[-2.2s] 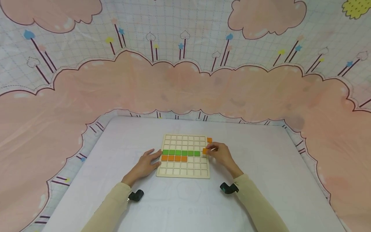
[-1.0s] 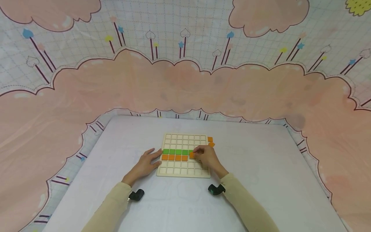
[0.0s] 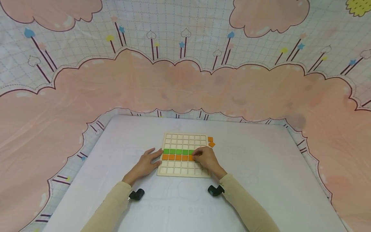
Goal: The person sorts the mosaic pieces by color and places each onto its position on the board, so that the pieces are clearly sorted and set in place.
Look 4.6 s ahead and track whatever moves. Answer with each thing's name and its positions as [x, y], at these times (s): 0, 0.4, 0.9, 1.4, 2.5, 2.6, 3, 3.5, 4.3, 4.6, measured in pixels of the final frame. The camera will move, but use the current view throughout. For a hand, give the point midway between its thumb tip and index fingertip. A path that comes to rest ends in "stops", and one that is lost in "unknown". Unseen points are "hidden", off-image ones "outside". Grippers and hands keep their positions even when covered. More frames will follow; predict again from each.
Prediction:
right hand: [188, 157] [189, 157] [190, 152] [197, 145] [208, 141] stops

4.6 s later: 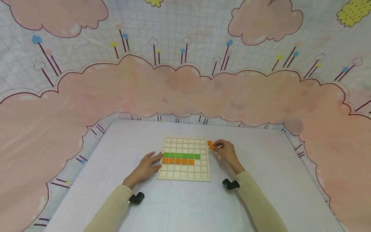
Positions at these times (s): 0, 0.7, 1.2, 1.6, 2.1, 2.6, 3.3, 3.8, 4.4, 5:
orange square tile: [212, 147] [205, 156] [200, 160] [199, 162] stops
right hand: [210, 147] [202, 154] [197, 158] [195, 161] [195, 161] [195, 159] [203, 148] [207, 145] stops

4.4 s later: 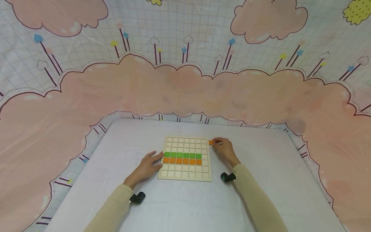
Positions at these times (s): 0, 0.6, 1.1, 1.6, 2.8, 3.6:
orange square tile: [212, 142] [212, 143] [212, 144] [212, 146] [206, 159] [205, 162]
right hand: [209, 143] [209, 143] [210, 143] [210, 145] [203, 158] [202, 161]

